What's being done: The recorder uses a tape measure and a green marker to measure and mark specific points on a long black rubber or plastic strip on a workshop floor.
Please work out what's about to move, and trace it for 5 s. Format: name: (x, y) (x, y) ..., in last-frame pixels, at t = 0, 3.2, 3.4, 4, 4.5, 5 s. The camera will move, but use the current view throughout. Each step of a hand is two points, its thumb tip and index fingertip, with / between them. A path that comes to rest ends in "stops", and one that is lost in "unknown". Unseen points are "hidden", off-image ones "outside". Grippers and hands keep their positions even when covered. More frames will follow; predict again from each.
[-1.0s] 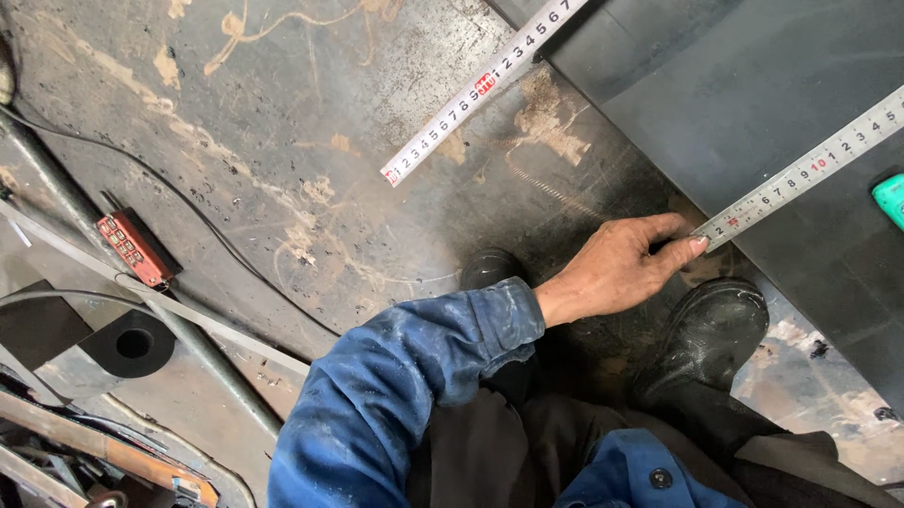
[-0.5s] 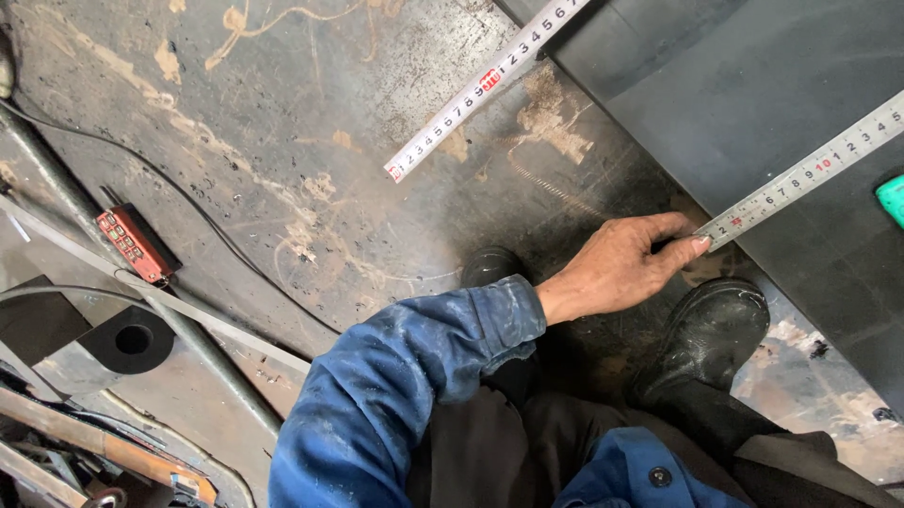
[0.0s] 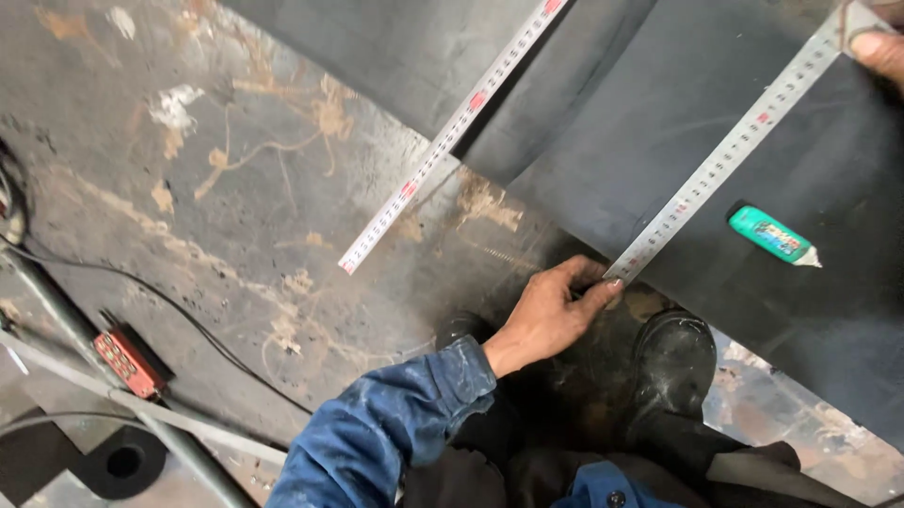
steel ruler: (727, 152) (707, 175) (723, 170) (725, 172) (722, 176) (718, 178)
green marker pen: (773, 236) (788, 238) (737, 245) (704, 230) (701, 240) (701, 242)
left hand: (616, 288)/(609, 281) (635, 272)/(622, 291) (639, 276)/(622, 298) (642, 280)/(624, 302) stops
right hand: (853, 51)/(841, 44) (773, 262)/(798, 259) (707, 262)/(719, 232) (671, 241)/(687, 218) (666, 245)/(683, 226) (665, 246)/(682, 230)

